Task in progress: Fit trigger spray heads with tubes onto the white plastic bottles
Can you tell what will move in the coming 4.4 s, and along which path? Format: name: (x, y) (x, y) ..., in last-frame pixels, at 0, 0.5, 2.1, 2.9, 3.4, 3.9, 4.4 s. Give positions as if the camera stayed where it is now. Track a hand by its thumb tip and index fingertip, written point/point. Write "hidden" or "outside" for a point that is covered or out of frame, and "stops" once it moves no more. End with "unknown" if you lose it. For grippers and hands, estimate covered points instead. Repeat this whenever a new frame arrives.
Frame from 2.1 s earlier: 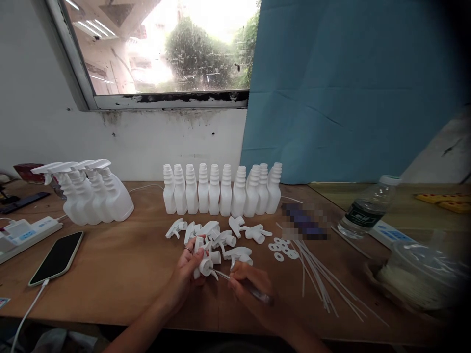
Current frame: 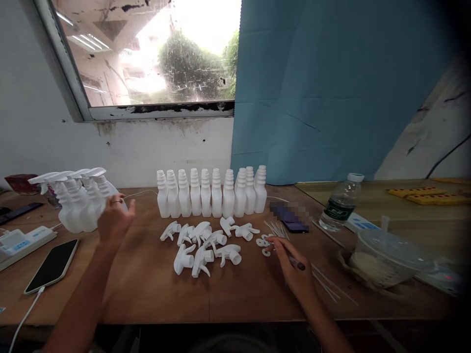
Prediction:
clear-handled screwdriver: (291, 260) (290, 259) hidden (319, 225) (290, 208) (289, 218) (233, 264)
white trigger spray head: (95, 174) (97, 174) hidden (314, 197) (278, 201) (270, 207) (206, 258)
white plastic bottle: (110, 197) (114, 203) (212, 301) (143, 191) (151, 194) stops
thin plastic dip tube: hidden hidden hidden (287, 259) (271, 247) (272, 257) (272, 257)
left hand: (137, 202)/(125, 199) (125, 205)/(106, 213) (209, 287)/(198, 307) (142, 197)/(135, 199) (157, 204)/(148, 203) (157, 205)/(155, 207) (202, 254)/(210, 259)

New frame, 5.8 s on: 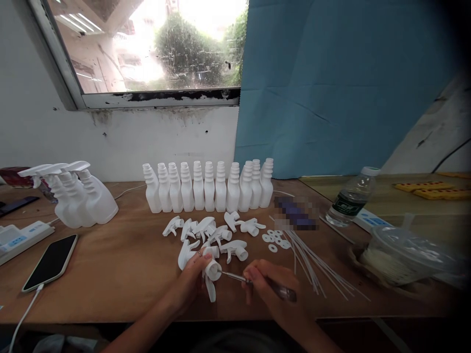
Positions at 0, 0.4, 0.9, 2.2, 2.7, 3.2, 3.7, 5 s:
clear-handled screwdriver: (261, 285) (249, 289) (254, 286) (312, 248) (311, 249) (311, 251) (311, 251) hidden
white trigger spray head: (210, 270) (210, 268) (209, 259) (166, 251) stops
white trigger spray head: (80, 167) (80, 167) (80, 167) (80, 167) (80, 167) (80, 167) (78, 168) (348, 277)
white plastic bottle: (100, 201) (100, 201) (100, 201) (100, 201) (100, 201) (100, 201) (99, 198) (243, 304)
small white ring gasket: hidden (212, 266) (214, 255) hidden hidden hidden hidden hidden
left hand: (212, 253)/(211, 263) (212, 249)/(215, 269) (204, 244)/(213, 258) unknown
right hand: (248, 266)/(250, 291) (235, 291)/(224, 279) (241, 281)/(227, 277) (295, 232)/(288, 239) (294, 233)/(290, 244) (295, 234)/(292, 244) (294, 234)/(291, 246) (340, 296)/(295, 264)

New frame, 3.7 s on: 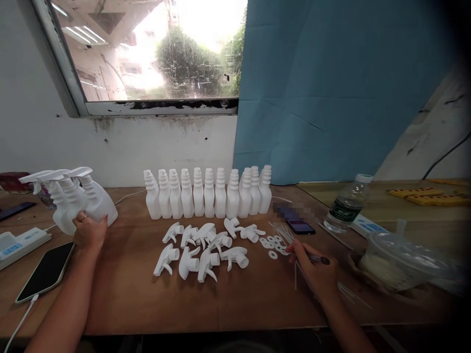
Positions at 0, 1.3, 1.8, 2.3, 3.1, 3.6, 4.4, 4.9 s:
clear-handled screwdriver: (311, 257) hidden (363, 268) (340, 214) (297, 240) (264, 281) (252, 288) (258, 290)
white trigger spray head: (81, 174) (347, 282) (433, 228) (321, 201) (265, 224) (208, 256) (208, 265) (211, 287)
white plastic bottle: (99, 204) (246, 311) (144, 242) (128, 190) (143, 196) stops
thin plastic dip tube: hidden hidden (325, 280) (345, 283) hidden hidden hidden hidden
left hand: (112, 214)/(88, 212) (213, 292)/(221, 296) (117, 224)/(124, 230) (128, 203)/(121, 206) (144, 206)/(140, 206) (207, 254)/(213, 258) (210, 258)/(208, 265) (218, 267)/(213, 278)
right hand: (294, 240)/(291, 252) (340, 302)/(295, 270) (417, 230)/(373, 224) (315, 204)/(320, 212) (270, 230)/(272, 223) (262, 277)/(244, 248) (238, 271)/(237, 286) (238, 271)/(246, 292)

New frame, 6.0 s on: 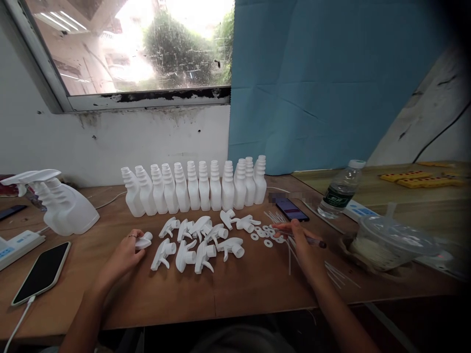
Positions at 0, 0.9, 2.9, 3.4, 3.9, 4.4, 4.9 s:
clear-handled screwdriver: (308, 239) (309, 242) (309, 221) (289, 233) (270, 245) (251, 256) (255, 258)
white trigger spray head: (46, 176) (46, 176) (339, 204) (305, 197) (282, 192) (219, 249) (184, 258)
white plastic bottle: (76, 210) (74, 207) (105, 196) (109, 195) (113, 195) (117, 196) (117, 196)
thin plastic dip tube: hidden hidden (291, 268) (303, 267) (314, 267) (314, 272) (316, 280)
left hand: (148, 247)/(145, 238) (90, 214)/(66, 216) (93, 202)/(93, 204) (116, 203)/(104, 206) unknown
right hand: (292, 220)/(278, 226) (290, 221)/(280, 232) (329, 212)/(317, 207) unknown

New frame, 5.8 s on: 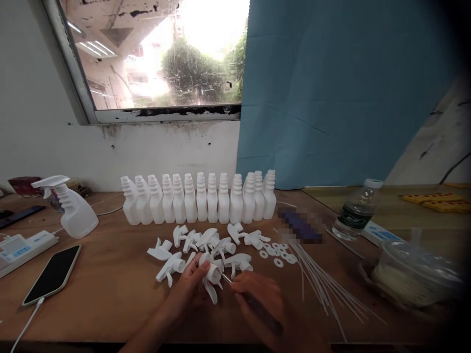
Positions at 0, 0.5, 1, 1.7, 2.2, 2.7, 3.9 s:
clear-handled screwdriver: (252, 302) (255, 307) (248, 299) (253, 285) (244, 300) (299, 262) (358, 282)
white trigger spray head: (210, 274) (210, 275) (209, 271) (210, 286) (203, 268) (190, 252) (190, 253)
white trigger spray head: (52, 183) (52, 183) (52, 183) (52, 183) (52, 183) (52, 183) (55, 170)
white plastic bottle: (78, 216) (78, 216) (78, 216) (78, 216) (78, 216) (78, 216) (74, 206)
small white ring gasket: hidden hidden hidden (216, 286) (212, 268) (272, 250) hidden
left hand: (209, 259)/(208, 267) (212, 262)/(211, 271) (209, 259)/(207, 268) (214, 265)/(211, 280) (200, 250)/(206, 267) (193, 260)/(197, 248) (88, 207)/(61, 219)
right hand: (241, 296)/(233, 298) (245, 298)/(242, 308) (238, 290)/(234, 300) (244, 279)/(247, 288) (233, 294)/(216, 282) (284, 247)/(272, 247) (331, 260)/(319, 273)

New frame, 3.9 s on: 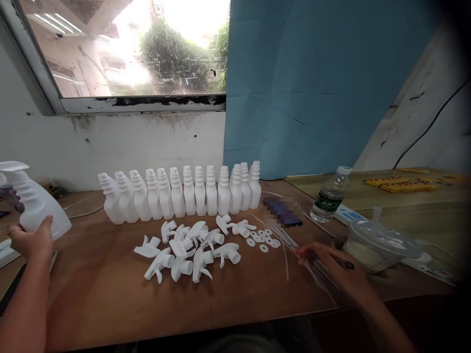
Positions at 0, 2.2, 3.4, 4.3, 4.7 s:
clear-handled screwdriver: (331, 258) hidden (254, 279) (236, 273) (230, 291)
white trigger spray head: (10, 170) hidden (187, 264) (190, 268) (191, 266)
white plastic bottle: (40, 210) (96, 201) stops
left hand: (61, 210)/(26, 226) (107, 210)/(97, 218) (190, 246)/(191, 246) (191, 245)/(193, 249) (193, 250)/(194, 250)

